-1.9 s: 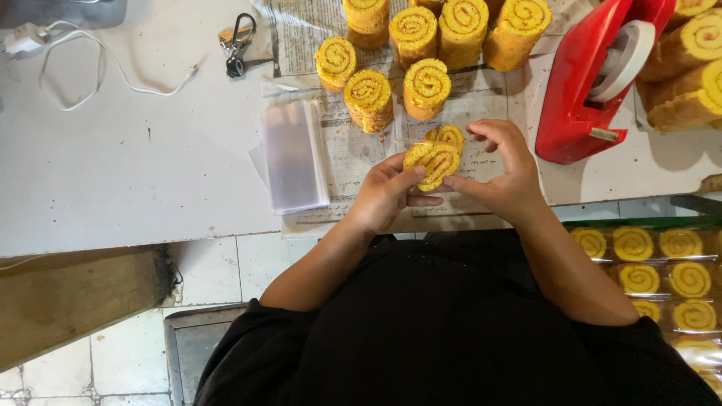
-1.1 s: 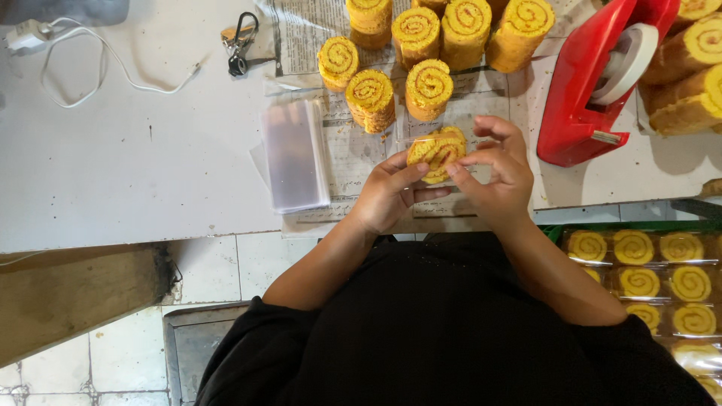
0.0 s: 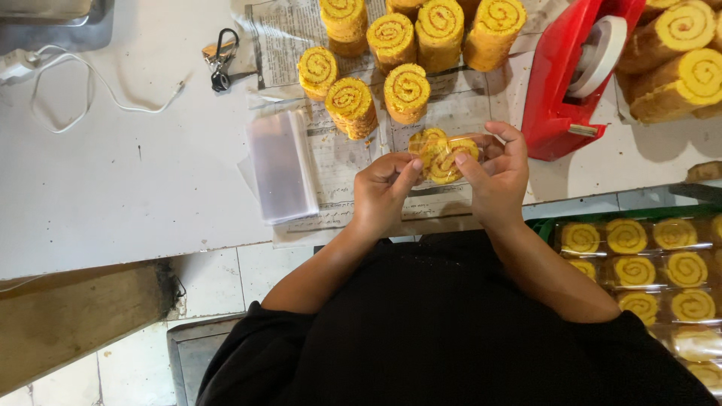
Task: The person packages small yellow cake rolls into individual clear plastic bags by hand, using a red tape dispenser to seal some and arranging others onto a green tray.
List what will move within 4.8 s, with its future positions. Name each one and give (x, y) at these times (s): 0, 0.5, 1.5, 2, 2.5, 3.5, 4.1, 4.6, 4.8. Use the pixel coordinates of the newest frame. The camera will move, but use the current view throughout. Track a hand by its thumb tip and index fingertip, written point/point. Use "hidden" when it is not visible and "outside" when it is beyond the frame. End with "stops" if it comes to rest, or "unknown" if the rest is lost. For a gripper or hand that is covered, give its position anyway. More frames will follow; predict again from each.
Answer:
yellow cake roll slice: (452, 160) (498, 151) (516, 157) (513, 157) (486, 160) (317, 183) (341, 181) stops
clear plastic bag: (448, 161) (485, 155) (495, 162) (493, 162) (473, 164) (338, 175) (342, 171) stops
clear plastic bag: hidden hidden hidden hidden hidden hidden (263, 144) (362, 158) (354, 154)
left hand: (420, 162)/(417, 178) (478, 152)/(473, 141) (486, 158)/(479, 145) (485, 157)/(478, 144) (473, 161)/(466, 144) (308, 158)/(292, 148) (279, 157)/(277, 150) (370, 151)/(379, 138) (359, 147)/(367, 128)
right hand: (460, 156)/(494, 127) (499, 152)/(534, 130) (597, 127)/(595, 141) (579, 157)/(573, 167) (483, 151)/(489, 148) (344, 182)/(345, 163) (347, 177)/(347, 160) (419, 151)/(440, 124) (408, 179)/(431, 122)

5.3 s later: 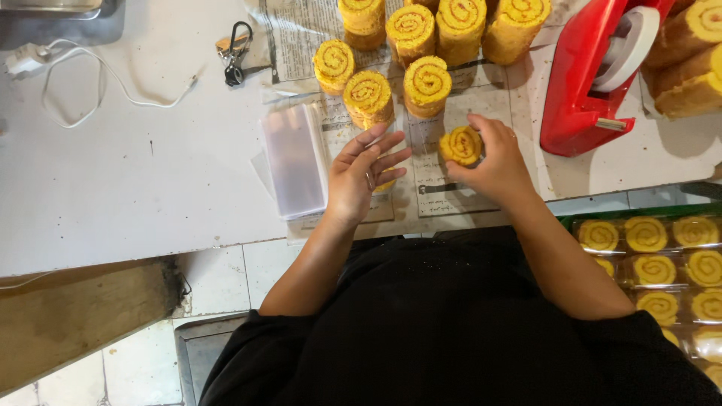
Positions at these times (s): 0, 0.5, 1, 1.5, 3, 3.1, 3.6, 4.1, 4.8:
yellow cake roll slice: (460, 145) (451, 164) (449, 147) (433, 151) (432, 166) (432, 164) (444, 165) (464, 156) (509, 159)
clear plastic bag: (375, 158) (377, 158) (410, 152) (426, 158) (432, 167) (432, 164) (445, 165) (462, 158) (509, 158)
left hand: (375, 150)/(383, 127) (376, 150)/(386, 127) (400, 148)/(420, 126) (408, 156)/(417, 129) (421, 167)/(425, 149) (423, 167)/(427, 147) (432, 171)/(439, 141) (441, 173)/(429, 147) (507, 161)/(500, 139)
right hand: (442, 171)/(472, 118) (445, 173)/(461, 129) (447, 160)/(472, 124) (435, 173)/(460, 128) (477, 198)/(451, 190) (457, 202)/(447, 198) (458, 172)/(473, 173) (479, 158)/(517, 136) (532, 158)/(571, 139)

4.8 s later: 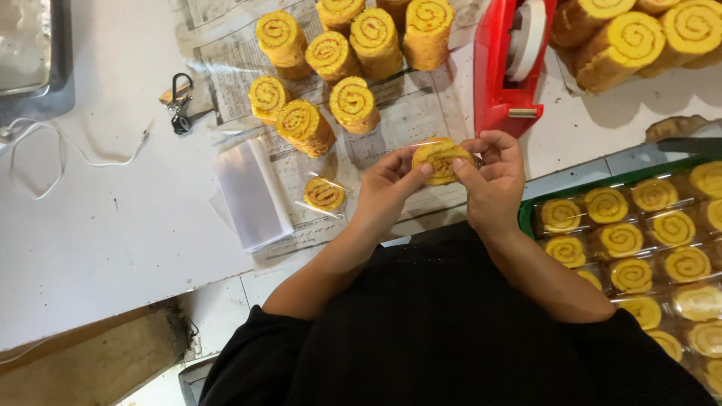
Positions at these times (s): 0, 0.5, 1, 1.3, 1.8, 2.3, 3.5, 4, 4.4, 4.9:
yellow cake roll slice: (441, 161) (440, 163) (434, 166) (431, 166) (418, 168) (379, 176) (305, 197) stops
clear plastic bag: (440, 161) (440, 163) (431, 166) (429, 166) (416, 169) (373, 179) (294, 198) stops
clear plastic bag: hidden hidden hidden hidden hidden hidden (245, 180) (288, 169) (295, 176) (281, 177)
left hand: (431, 167)/(424, 146) (426, 164)/(424, 153) (421, 167)/(418, 156) (418, 166)/(415, 155) (406, 171)/(405, 161) (376, 181)/(373, 167) (263, 187)/(246, 183) (286, 173)/(295, 161) (297, 171)/(303, 152) (270, 175)/(285, 151)
right hand: (456, 159)/(488, 135) (525, 101)/(528, 104) (527, 117)/(528, 126) (517, 134)/(519, 140) (426, 182)/(433, 176) (370, 173)/(383, 147) (314, 185)/(329, 192) (303, 186)/(307, 164) (333, 130)/(344, 96) (344, 104)/(353, 69)

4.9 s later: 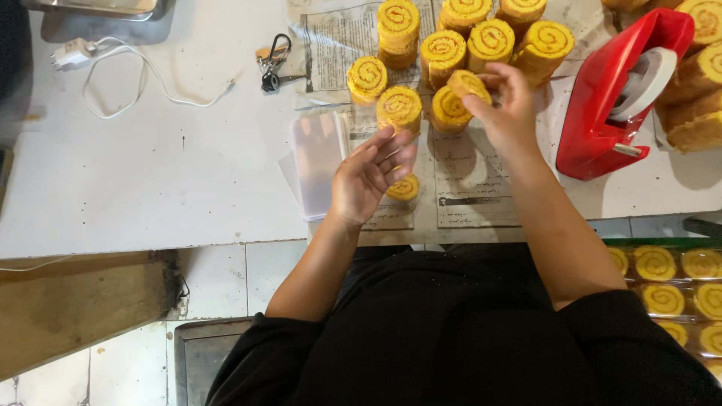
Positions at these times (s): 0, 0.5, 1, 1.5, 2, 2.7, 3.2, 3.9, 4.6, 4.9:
yellow cake roll slice: (469, 88) (442, 157) (448, 177) (448, 174) (444, 173) (444, 167) (457, 172) (514, 172) (521, 180) (521, 180)
clear plastic bag: (381, 156) (420, 169) (436, 181) (440, 182) (442, 173) (445, 170) (459, 171) (515, 172) (525, 180) (524, 179)
left hand: (374, 150)/(392, 131) (409, 153)/(435, 142) (439, 181)/(446, 164) (431, 169)/(445, 162) (439, 171)/(441, 158) (443, 169)/(444, 149) (456, 177)/(456, 158) (497, 172)/(486, 177) (525, 178)/(517, 170) (526, 177)/(518, 168)
right hand: (466, 101)/(483, 70) (428, 179)/(454, 132) (479, 126)/(466, 121) (475, 165)/(466, 169) (468, 193)/(480, 158) (465, 201)/(464, 196) (475, 176)/(490, 177) (535, 172)/(571, 160) (633, 138)/(628, 143) (657, 146)/(646, 154)

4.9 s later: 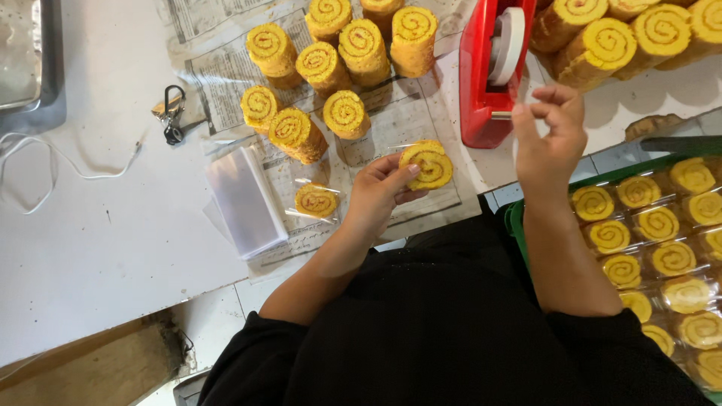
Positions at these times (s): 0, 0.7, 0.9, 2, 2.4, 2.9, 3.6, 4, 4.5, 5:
yellow cake roll slice: (425, 166) (404, 167) (390, 171) (310, 200) stops
yellow cake roll slice: (344, 112) (344, 112) (344, 112) (344, 112) (344, 112) (344, 112) (351, 99) (316, 175) (338, 182) (339, 186)
clear plastic bag: (423, 166) (404, 167) (390, 171) (308, 199) stops
clear plastic bag: hidden hidden hidden (239, 188) (223, 185) (298, 179) (282, 189) (307, 197) (320, 191) (320, 190)
left hand: (417, 166)/(415, 156) (396, 171)/(395, 161) (384, 176)/(383, 164) (257, 197)/(229, 192) (240, 185)/(232, 180) (278, 173)/(306, 157) (276, 182)/(289, 160) (290, 188)/(313, 167) (310, 193)/(322, 177) (322, 186)/(331, 176)
right hand: (520, 105)/(516, 115) (405, 181)/(411, 178) (382, 172)/(387, 170) (306, 180)/(315, 180) (300, 178)/(305, 175) (315, 165)/(320, 165) (334, 124)/(349, 80) (305, 207)/(292, 152) (326, 150)/(319, 144) (336, 171)/(324, 182)

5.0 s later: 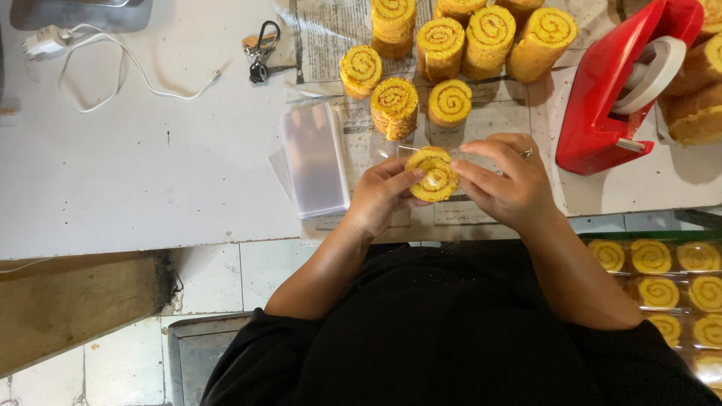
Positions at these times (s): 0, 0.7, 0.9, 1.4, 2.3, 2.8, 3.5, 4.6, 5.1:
yellow cake roll slice: (432, 174) (426, 165) (441, 166) (491, 171) (525, 179) (510, 178) (463, 173) (396, 163) (386, 170)
clear plastic bag: (426, 174) (426, 167) (441, 168) (492, 173) (527, 178) (511, 178) (462, 174) (396, 163) (384, 170)
left hand: (421, 169)/(425, 162) (416, 166)/(420, 156) (432, 174)/(434, 157) (462, 167)/(481, 159) (516, 176)/(515, 166) (500, 176)/(499, 164) (457, 181)/(455, 164) (371, 177)/(369, 140) (349, 168)/(319, 146)
right hand: (464, 159)/(449, 166) (448, 210)/(448, 201) (462, 178)/(469, 180) (510, 174)/(546, 173) (649, 143)/(642, 155) (608, 173)/(609, 183) (463, 171)/(512, 161) (391, 189)/(393, 143) (378, 207)/(389, 155)

